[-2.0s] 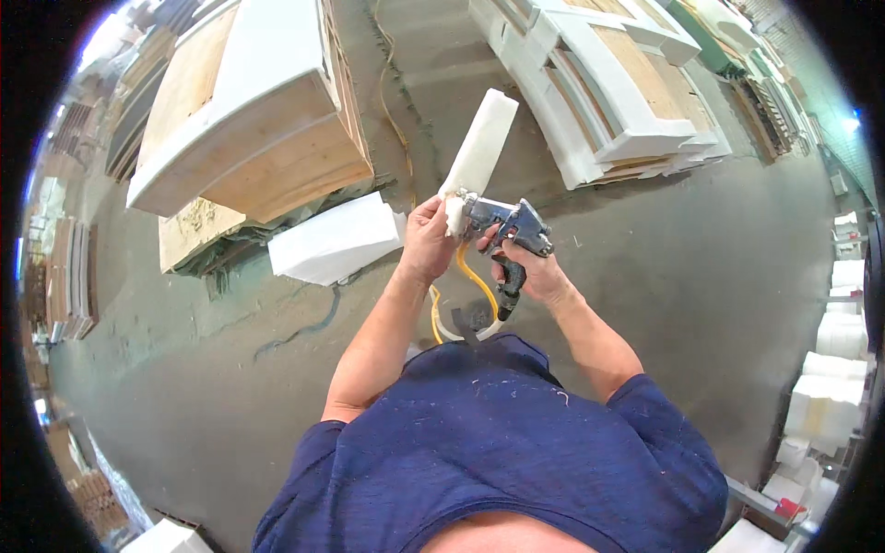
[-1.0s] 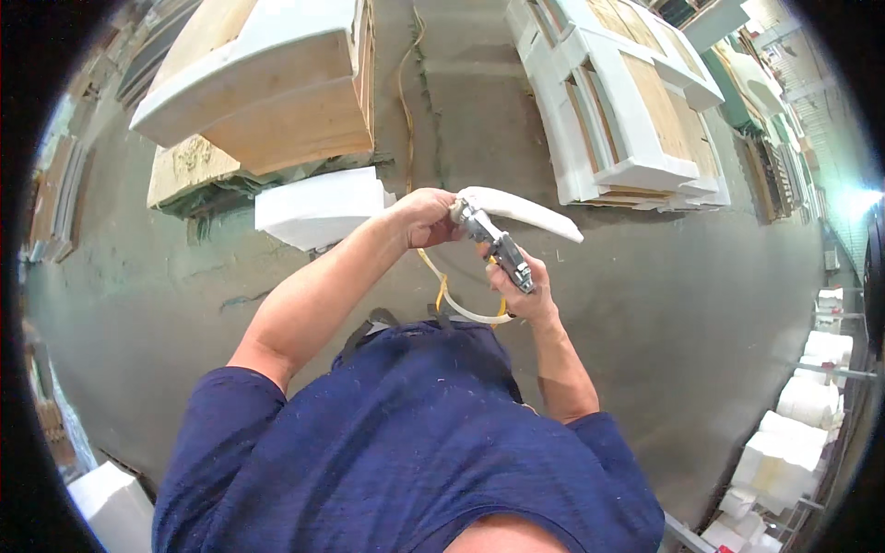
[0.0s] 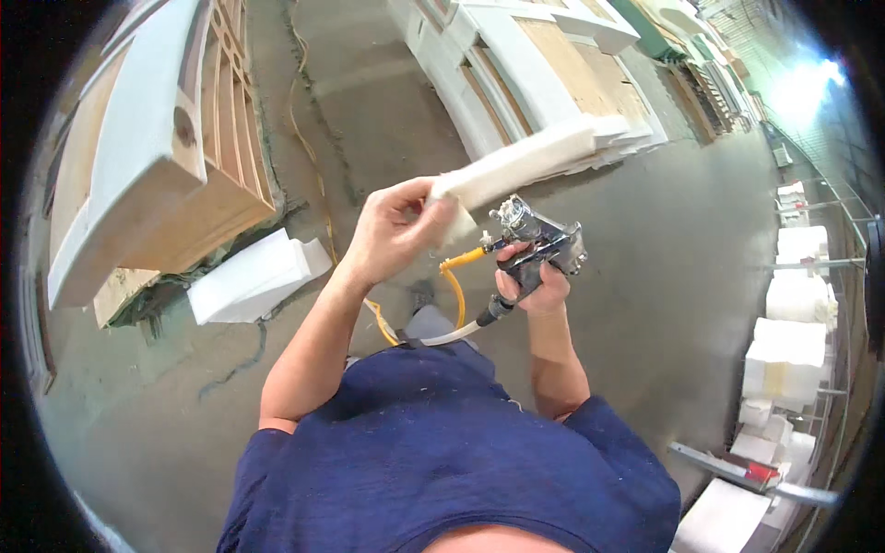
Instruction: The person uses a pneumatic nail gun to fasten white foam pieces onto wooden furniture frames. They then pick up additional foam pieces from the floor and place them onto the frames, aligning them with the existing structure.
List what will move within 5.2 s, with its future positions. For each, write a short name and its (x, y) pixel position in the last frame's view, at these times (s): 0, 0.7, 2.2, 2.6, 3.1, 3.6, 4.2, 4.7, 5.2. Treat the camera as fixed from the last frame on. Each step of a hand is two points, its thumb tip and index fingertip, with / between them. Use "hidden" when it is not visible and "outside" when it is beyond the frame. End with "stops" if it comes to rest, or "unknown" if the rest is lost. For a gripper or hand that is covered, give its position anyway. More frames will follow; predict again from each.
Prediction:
pneumatic gun: (536, 241) (527, 40) outside outside (222, 63) (186, 106) (178, 100) hidden hidden
yellow and white air hose: (454, 318) (450, 256) (381, 49) (331, 78) (319, 73) (285, 109) (273, 95) (292, 115) (292, 115)
narrow white foam scrap: (519, 163) (484, 60) (300, 128) (324, 154) hidden hidden hidden (266, 85) (358, 239)
left hand: (448, 200)/(454, 189) (459, 64)/(471, 70) (289, 169)/(294, 172) (328, 209)/(336, 216) (342, 166)/(346, 181) (316, 139)/(323, 152) (311, 131)/(318, 146) (294, 112)/(283, 119) (419, 293)/(407, 292)
right hand: (554, 265)/(511, 243) (518, 113)/(481, 113) outside outside (239, 82)/(225, 83) (200, 119)/(187, 125) (239, 66)/(238, 69) (259, 72)/(257, 98) unknown

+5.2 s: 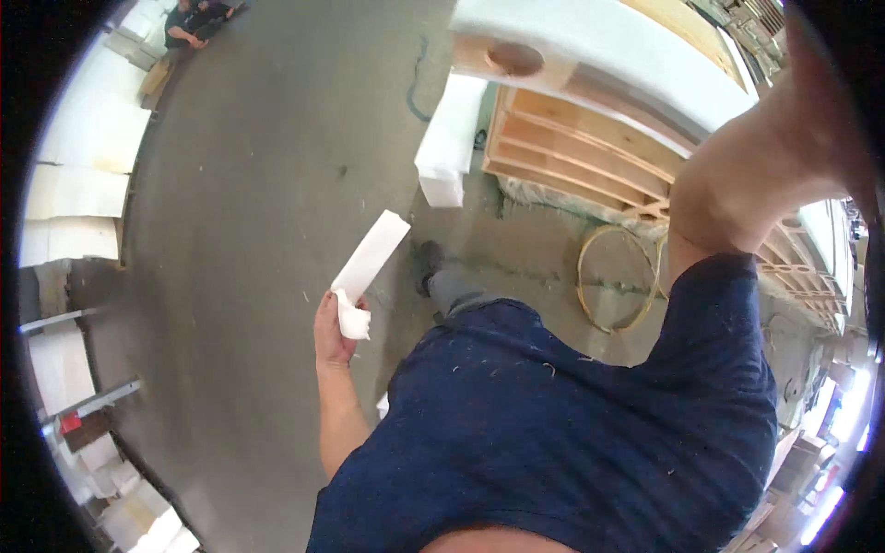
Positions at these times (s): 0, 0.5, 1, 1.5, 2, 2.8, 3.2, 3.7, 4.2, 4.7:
narrow white foam scrap: (366, 263) (300, 229) (321, 189) (430, 97) hidden hidden hidden (658, 66) stops
bundle of white foam sheets: hidden hidden hidden hidden hidden (503, 151) (519, 110) (439, 14) (374, 9) (355, 51)
left hand: (331, 288)/(343, 279) (283, 249)/(296, 243) (294, 208)/(308, 203) (369, 99)/(386, 108) (359, 89)/(360, 98) (358, 109)/(361, 105) (402, 100)/(410, 98) (432, 16)/(466, 3) outside (354, 38)/(385, 30)

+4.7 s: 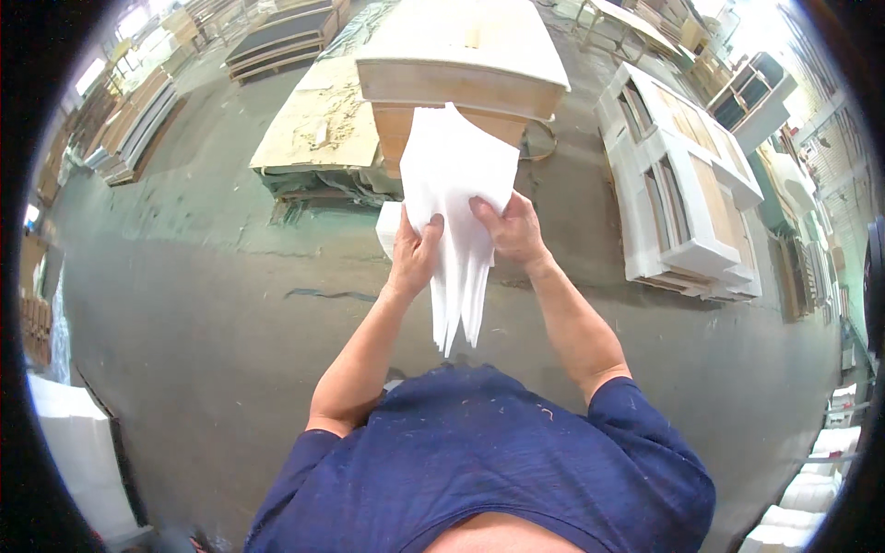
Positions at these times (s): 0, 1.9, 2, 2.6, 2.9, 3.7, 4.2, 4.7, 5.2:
bundle of white foam sheets: (458, 214) (352, 384) (354, 378) (384, 376) (399, 375) (644, 254) (637, 185) (638, 122) (631, 79)
white foam sheet: hidden (426, 234) (426, 234) (439, 207) (458, 186) (678, 230) (665, 160) (648, 90) (609, 51)
left hand: (436, 217)/(425, 192) (358, 407)/(337, 405) (368, 400)/(345, 400) (358, 401)/(335, 403) (368, 415)/(373, 411) (663, 208)/(657, 198) (637, 139)/(631, 134) (625, 89)/(620, 87) (603, 60)/(600, 56)
right hand: (471, 204)/(470, 186) (432, 245)/(432, 232) (435, 246)/(434, 233) (464, 195)/(463, 191) (503, 209)/(502, 201) (681, 235)/(677, 227) (680, 132)/(671, 127) (622, 52)/(611, 43) (521, 0)/outside

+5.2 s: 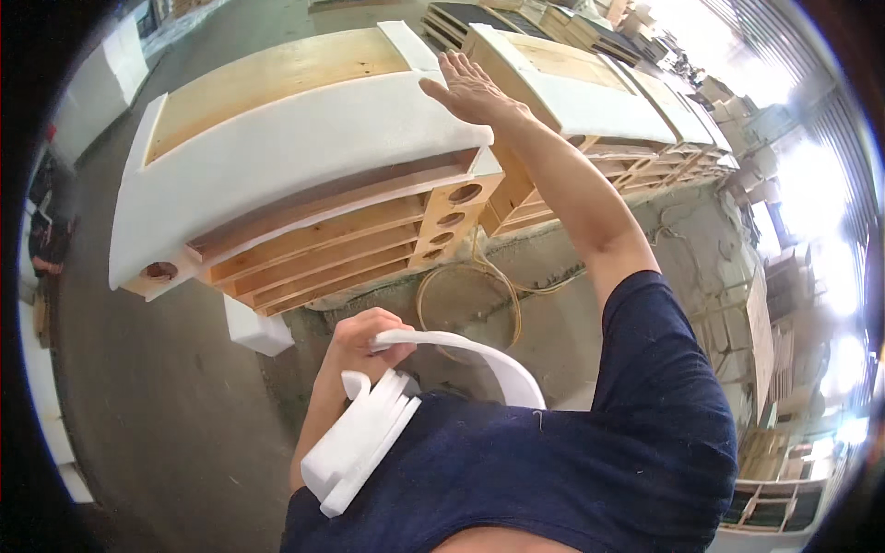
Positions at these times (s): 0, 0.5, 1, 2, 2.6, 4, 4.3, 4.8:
bundle of white foam sheets: (359, 440) (438, 376) (516, 362) (538, 439) (577, 263) (556, 259) (542, 289) (521, 332)
white foam sheet: (477, 353) (524, 239) (558, 225) (590, 216) (459, 95) (447, 97) (448, 98) (457, 102)
left hand: (414, 346)/(410, 334) (454, 275)/(449, 260) (437, 257)/(403, 261) (463, 400)/(437, 409) (501, 177)/(490, 171) (490, 170)/(481, 168) (484, 170)/(478, 170) (479, 192)/(470, 195)
right hand: (423, 86)/(446, 55) (435, 114)/(428, 88) (609, 255)/(566, 219) (619, 140)/(615, 132) (416, 21)/(407, 22) (399, 30)/(381, 55) (412, 50)/(385, 78) (453, 92)/(419, 112)

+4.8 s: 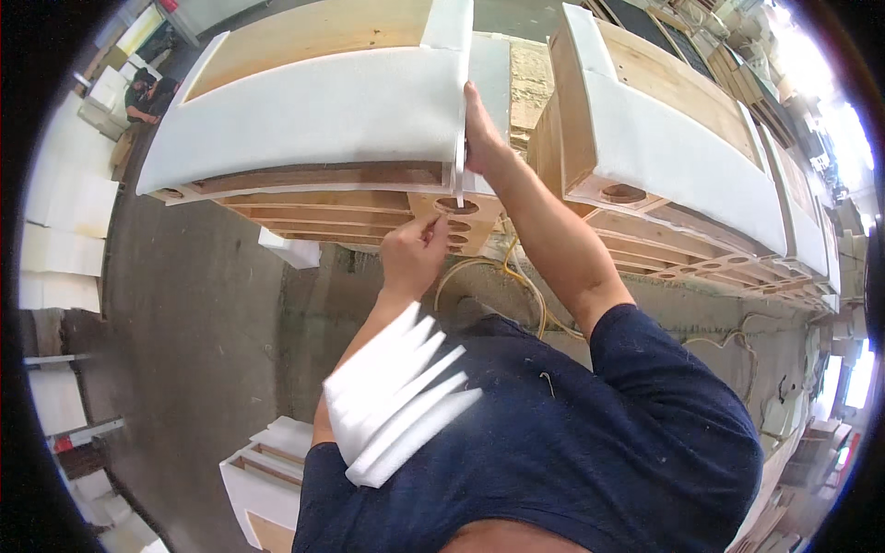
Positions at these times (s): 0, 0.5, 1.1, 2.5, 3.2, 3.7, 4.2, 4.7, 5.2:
bundle of white foam sheets: (397, 395) (326, 375) (313, 360) (714, 368) (756, 396) (778, 376) (792, 347) (786, 343) (786, 350)
white foam sheet: hidden hidden hidden (765, 399) (802, 317) (792, 231) (761, 205) (753, 195) (762, 202)
left hand: (444, 221)/(439, 219) (395, 236)/(389, 233) (440, 320)/(441, 312) (754, 391)/(748, 386) (769, 333)/(766, 323) (777, 300)/(776, 289) (777, 273)/(775, 268) (772, 267)/(767, 267) (773, 267)/(770, 267)
right hand: (470, 83)/(438, 99) (473, 149)/(467, 151) (501, 235)/(497, 211) (767, 421)/(763, 418) (812, 285)/(811, 277) (809, 138)/(804, 135) (736, 107)/(730, 105) (722, 106)/(717, 105) (745, 115)/(724, 115)

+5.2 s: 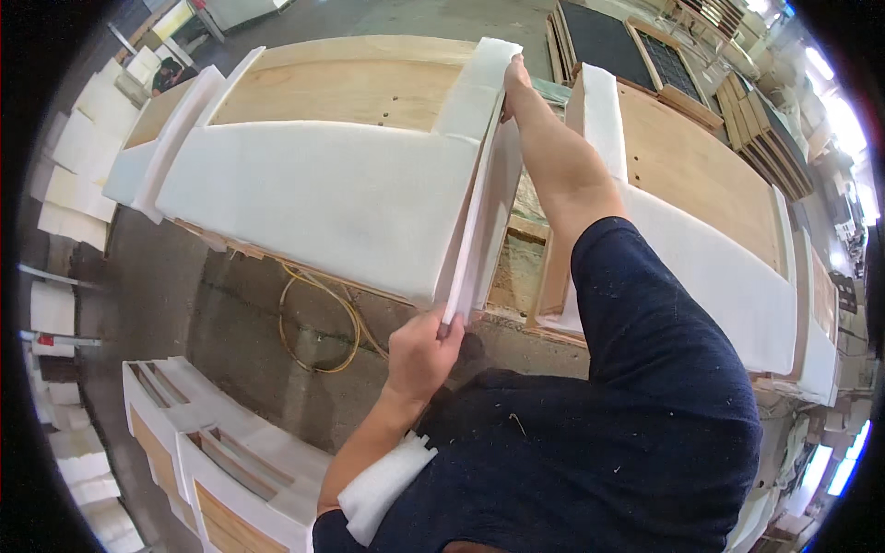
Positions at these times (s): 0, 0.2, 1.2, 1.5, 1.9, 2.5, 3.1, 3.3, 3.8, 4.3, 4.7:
bundle of white foam sheets: (384, 487) (372, 485) (322, 498) (297, 507) (307, 510) (432, 527) (613, 545) (630, 549) (659, 552) (689, 542) (741, 509)
white foam sheet: (484, 187) (475, 193) (469, 216) (470, 199) (478, 203) (478, 203) (478, 203) (478, 203) hidden hidden hidden
white foam sheet: hidden hidden hidden hidden hidden hidden hidden hidden (710, 490) (787, 421) (801, 339)
left hand: (459, 319)/(452, 318) (456, 318)/(445, 323) (385, 353)/(381, 342) (359, 374)/(356, 363) (384, 391)/(382, 382) (575, 438)/(569, 432) (709, 543)/(709, 534) outside (720, 491)/(721, 476) (737, 458)/(739, 445) (765, 420)/(766, 409)
right hand: (515, 52)/(495, 70) (512, 73)/(483, 88) (474, 255)/(465, 239) (481, 263)/(490, 254) (472, 268)/(466, 260) outside (636, 527)/(621, 518) (658, 519)/(646, 512) (738, 473)/(729, 471) (833, 385)/(832, 376) (835, 244)/(828, 238)

